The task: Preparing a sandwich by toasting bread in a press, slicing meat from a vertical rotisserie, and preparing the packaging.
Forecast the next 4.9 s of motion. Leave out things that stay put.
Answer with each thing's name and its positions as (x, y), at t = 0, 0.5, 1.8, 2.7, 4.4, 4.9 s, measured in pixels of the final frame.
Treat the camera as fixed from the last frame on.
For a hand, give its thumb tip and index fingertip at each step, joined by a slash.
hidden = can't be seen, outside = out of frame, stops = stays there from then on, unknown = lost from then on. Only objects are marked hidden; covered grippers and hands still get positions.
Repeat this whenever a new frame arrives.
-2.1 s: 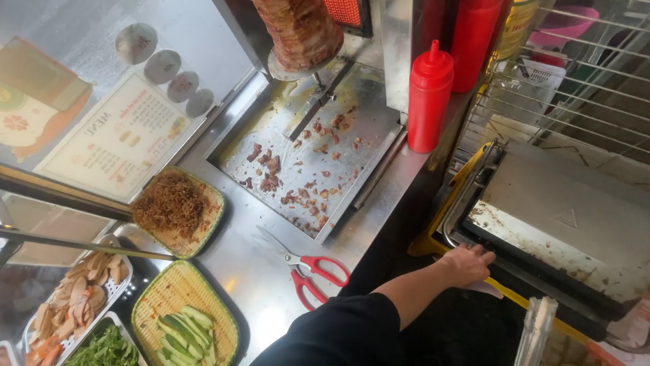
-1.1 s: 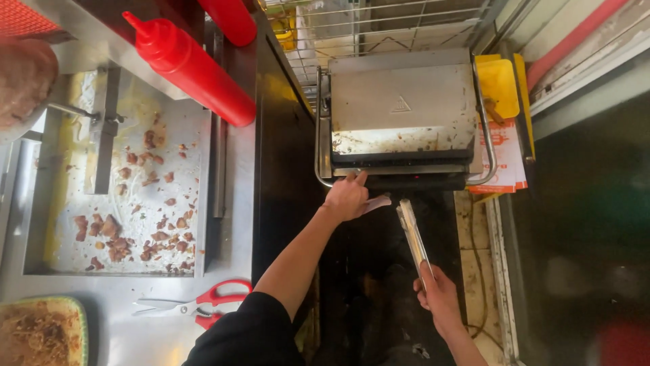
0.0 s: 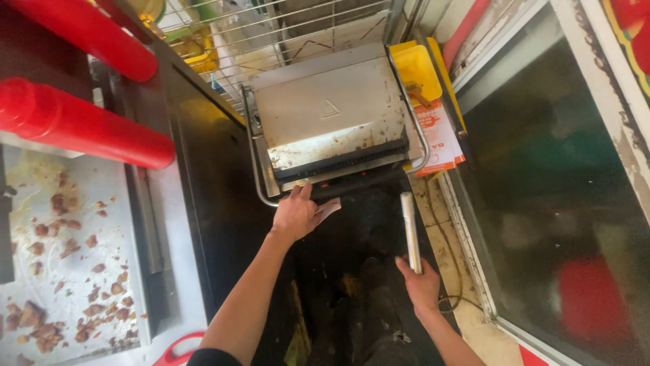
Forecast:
metal tongs: (411, 234) (466, 155) (389, 230) (322, 174) (344, 211) hidden
steel sandwich press lid: (330, 115) (323, 119) (326, 116) (325, 56) (330, 68) (323, 113)
toasted baguette sandwich: hidden hidden hidden (296, 136) (319, 169) hidden
white and orange paper sleeve: (327, 209) (320, 216) (314, 214) (285, 98) (284, 120) (304, 228)
left hand: (333, 211)/(309, 216) (321, 218)/(308, 221) (306, 221)/(294, 225) (266, 93)/(223, 106) (265, 125)/(251, 128) (292, 219)/(293, 217)
right hand: (398, 259)/(402, 261) (431, 164)/(449, 173) (395, 253)/(387, 256) (328, 192)/(332, 183) (356, 236)/(357, 227) unknown

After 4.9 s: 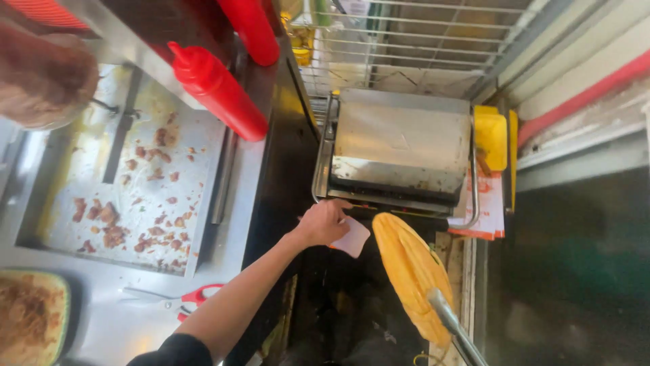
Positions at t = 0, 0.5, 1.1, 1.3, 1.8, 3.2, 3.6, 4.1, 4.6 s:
metal tongs: hidden hidden (198, 343) (287, 271) (517, 216) (439, 209) (409, 224) (415, 257) (480, 246)
white and orange paper sleeve: (350, 237) (154, 190) (113, 351) (108, 356) hidden (117, 344) stops
white and orange paper sleeve: hidden hidden hidden hidden (484, 205) (398, 259) (384, 270) (391, 299) (394, 302)
left hand: (347, 226)/(346, 224) (183, 234)/(177, 235) (149, 362)/(150, 354) (174, 340)/(181, 349) (371, 227)/(372, 223) (355, 266)/(379, 273) (334, 314)/(352, 299) (353, 297)/(373, 292) (389, 317)/(380, 317)

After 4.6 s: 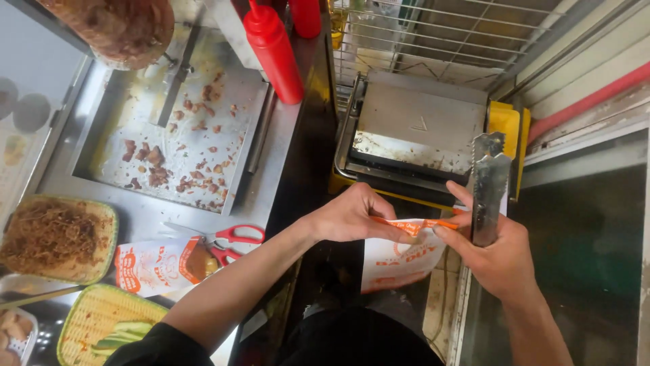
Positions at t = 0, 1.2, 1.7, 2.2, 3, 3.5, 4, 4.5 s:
metal tongs: (489, 191) (484, 212) (452, 244) (438, 183) (419, 206) (429, 236) hidden hidden
steel sandwich press lid: (418, 129) (418, 129) (430, 124) (460, 93) (454, 100) (445, 104) (416, 131) (445, 119)
toasted baguette sandwich: hidden hidden hidden (429, 143) (417, 164) (421, 199) hidden hidden
white and orange paper sleeve: (402, 254) (396, 268) (367, 198) (400, 116) (399, 122) (387, 152) (372, 213) (296, 149)
left hand: (407, 239)/(399, 242) (386, 234)/(376, 238) (379, 190)/(371, 183) (413, 112)/(394, 106) (408, 118)/(387, 113) (401, 149)/(380, 144) (374, 200)/(371, 194) (295, 151)/(304, 147)
right hand: (440, 231)/(442, 226) (434, 248)/(440, 236) (444, 265)/(441, 267) (426, 201)/(428, 199) (411, 226)/(413, 222) (423, 262)/(425, 254) unknown

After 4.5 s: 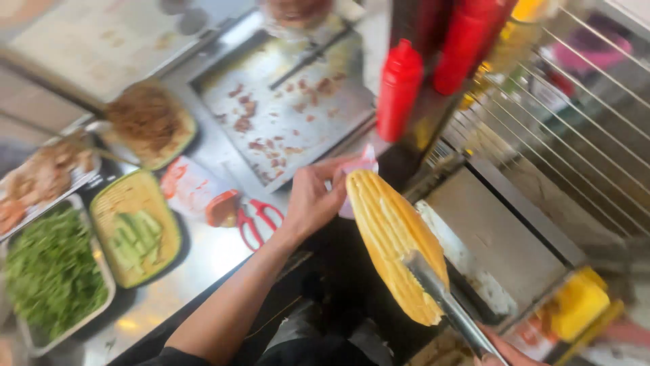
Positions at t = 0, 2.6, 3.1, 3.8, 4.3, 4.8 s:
clear plastic bag: hidden hidden hidden (451, 210) (201, 268) (48, 290)

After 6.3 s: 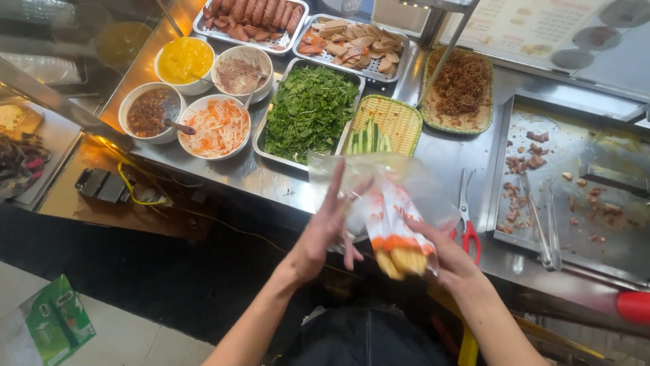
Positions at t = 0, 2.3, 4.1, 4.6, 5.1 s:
clear plastic bag: (381, 203) (478, 54) outside outside hidden
sliding glass pane with menu and cat sticker: (513, 22) hidden outside stops
left hand: (351, 212)/(342, 159) (484, 17)/(485, 0) unknown

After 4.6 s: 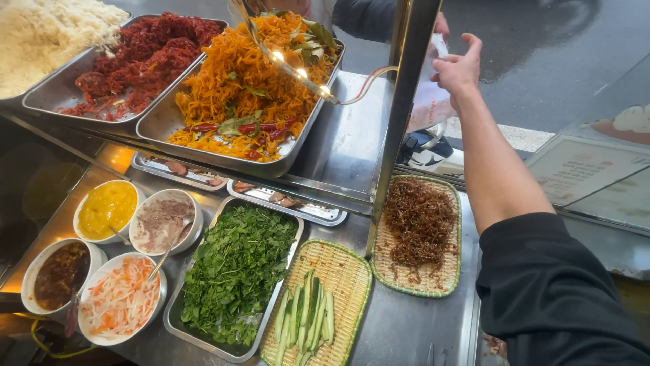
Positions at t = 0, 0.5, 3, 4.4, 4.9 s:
right hand: (436, 64)/(462, 39) (451, 169)/(459, 152) outside outside outside

